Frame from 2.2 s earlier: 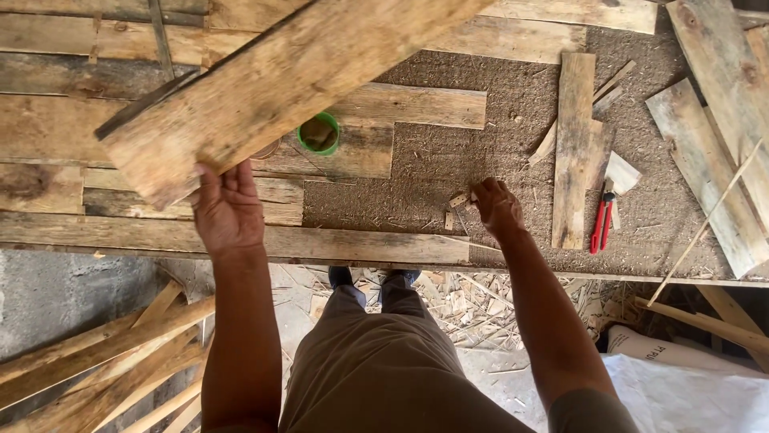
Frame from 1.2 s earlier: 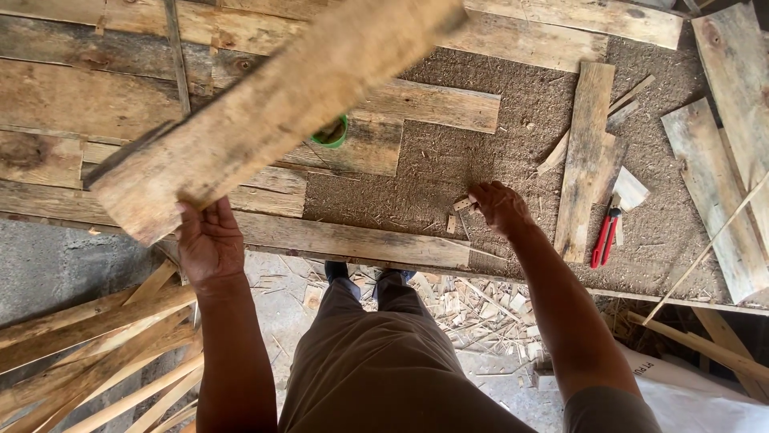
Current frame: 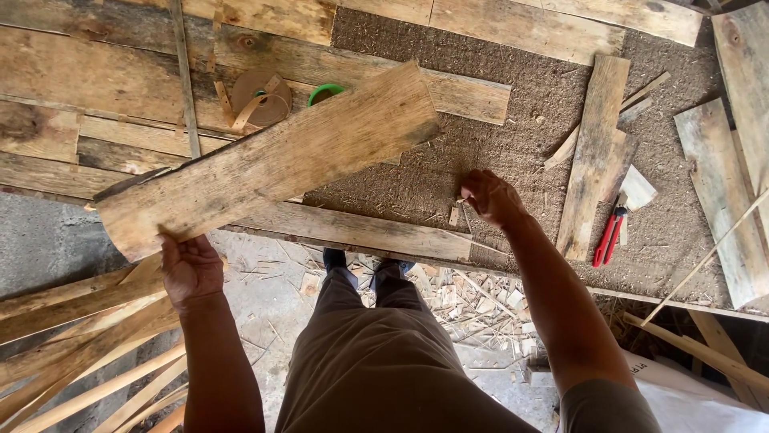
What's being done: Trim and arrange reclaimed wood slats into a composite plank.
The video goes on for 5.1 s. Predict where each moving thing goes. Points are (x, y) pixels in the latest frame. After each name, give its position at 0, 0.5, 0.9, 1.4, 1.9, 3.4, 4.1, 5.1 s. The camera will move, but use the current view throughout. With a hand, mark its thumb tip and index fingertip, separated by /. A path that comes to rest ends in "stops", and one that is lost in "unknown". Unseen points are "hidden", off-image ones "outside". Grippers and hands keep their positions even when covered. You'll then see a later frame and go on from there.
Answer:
wide wood slat with dark bark edge: (274, 162) (278, 175) (304, 192) (309, 186) (319, 190) (336, 171) (343, 167) (355, 171)
left hand: (158, 236)/(163, 224) (168, 246)/(176, 236) (196, 251)/(203, 240) (208, 257)/(216, 246) (220, 254)/(228, 242) (231, 213)/(238, 204) (236, 208)/(243, 200) (244, 210)/(254, 203)
right hand: (463, 195)/(465, 196) (456, 209)/(448, 202) (466, 211)/(447, 205) (459, 214)/(453, 208) (462, 211)/(450, 206) (465, 207)/(440, 206) (456, 206)/(446, 210) (458, 207)/(437, 207)

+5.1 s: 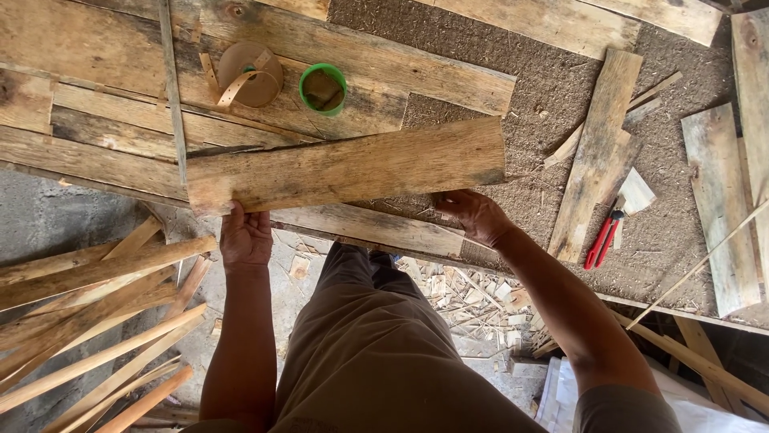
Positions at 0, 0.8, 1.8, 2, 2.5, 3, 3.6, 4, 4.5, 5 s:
wide wood slat with dark bark edge: (348, 166) (352, 169) (367, 191) stops
green plastic cup: (322, 89) (322, 89) (322, 89) (322, 89) (323, 101) (313, 109) stops
left hand: (230, 203)/(240, 194) (239, 203)/(246, 196) (287, 200)/(284, 213) (308, 160)/(283, 141) (338, 105)/(281, 61) (330, 119)/(275, 73) (408, 138)/(385, 97) (405, 135)/(385, 99) (414, 136)/(388, 92) (412, 142)/(389, 91)
right hand: (453, 207)/(432, 206) (452, 205)/(436, 204) (376, 134)/(378, 128) (371, 134)/(375, 117) (426, 102)/(434, 49) (429, 99)/(436, 49) (428, 98)/(435, 51) (430, 101)/(437, 54) (430, 102)/(438, 55) (479, 115)/(498, 85)

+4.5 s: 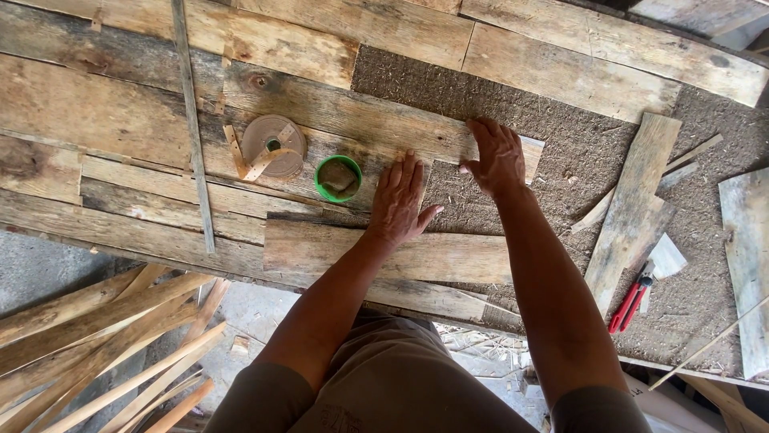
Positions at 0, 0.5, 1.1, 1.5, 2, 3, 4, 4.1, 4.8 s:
red utility knife: (631, 302) (631, 302) (643, 285) (635, 290) (659, 298) (402, 153) (379, 141) (380, 142) (385, 143)
left hand: (440, 207)/(415, 160) (438, 212)/(416, 160) (442, 214)/(417, 160) (442, 211)/(414, 160) (442, 211)/(414, 161) (327, 124)/(324, 124) (346, 137)/(332, 120) stops
right hand: (458, 169)/(469, 122) (509, 186)/(531, 157) (643, 295)/(648, 298) (626, 286)/(634, 292) (645, 296)/(662, 305) (422, 157)/(403, 142) (411, 150)/(382, 134) (410, 148)/(383, 135) (419, 149)/(388, 139)

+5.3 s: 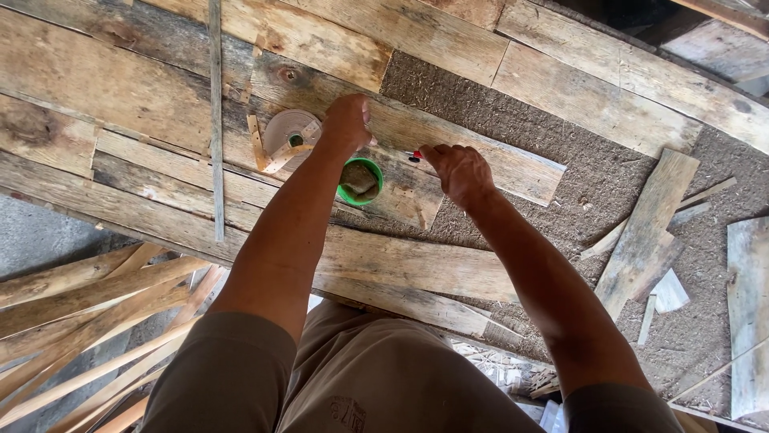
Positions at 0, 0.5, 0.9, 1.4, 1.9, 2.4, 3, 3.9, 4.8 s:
red utility knife: (419, 155) (425, 160) (440, 167) (448, 166) (463, 171) (473, 176) (512, 194) (439, 158) (419, 143)
right hand: (451, 164)/(422, 149) (454, 164)/(428, 154) (468, 170)/(441, 161) (471, 169)/(448, 161) (485, 175)/(461, 165) (500, 178)/(475, 170) (534, 197)/(512, 190) (441, 167)/(444, 161) (428, 155)/(428, 150)

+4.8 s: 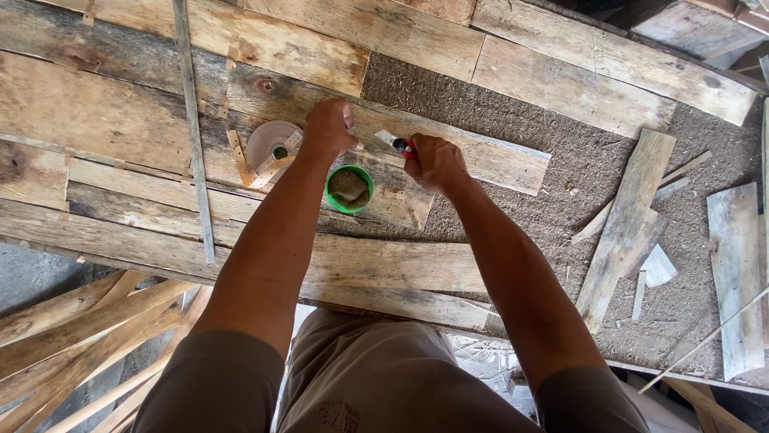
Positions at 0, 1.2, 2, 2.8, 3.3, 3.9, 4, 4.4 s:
wide wood slat with dark bark edge: (392, 263) (392, 263) (404, 281) (478, 296) (492, 296) (458, 294) (458, 292) (454, 285)
red utility knife: (405, 148) (606, 258) (612, 289) stops
left hand: (360, 144)/(349, 125) (327, 117)/(313, 119) (282, 267)/(258, 254) (304, 272)/(296, 264) (353, 294)/(324, 271) (341, 289)/(323, 266) (342, 289)/(326, 264) (342, 286)/(330, 259)
right hand: (414, 159)/(414, 154) (593, 262)/(607, 249) (464, 307)/(471, 249) (537, 321)/(558, 279) (546, 334)/(565, 290) (513, 310)/(521, 267) (512, 309)/(519, 265) (510, 304)/(516, 261)

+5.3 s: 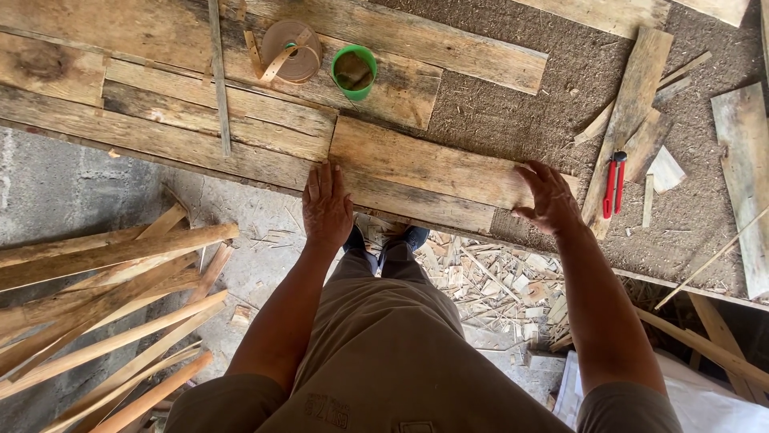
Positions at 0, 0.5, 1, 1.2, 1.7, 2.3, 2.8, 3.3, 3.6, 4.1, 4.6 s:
wide wood slat with dark bark edge: (451, 167) (450, 162) (450, 162) (450, 162) (450, 162) (450, 162) (449, 167) (452, 166) (454, 167) (493, 149) (492, 161)
left hand: (349, 194)/(335, 164) (351, 193)/(336, 164) (350, 193)/(337, 163) (351, 193)/(337, 163) (352, 193)/(337, 163) (351, 196)/(338, 166) (350, 196)/(346, 160) (350, 196)/(345, 160) (349, 193)/(346, 160) (367, 197)/(349, 166) (479, 200)/(487, 170)
right hand: (511, 214)/(515, 166) (511, 214)/(515, 165) (510, 215)/(515, 166) (512, 216)/(516, 167) (511, 215)/(516, 166) (509, 216)/(517, 163) (539, 192)/(553, 157) (477, 187)/(481, 153) (480, 174)/(483, 155) (539, 186)/(538, 185) (496, 193)/(500, 189)

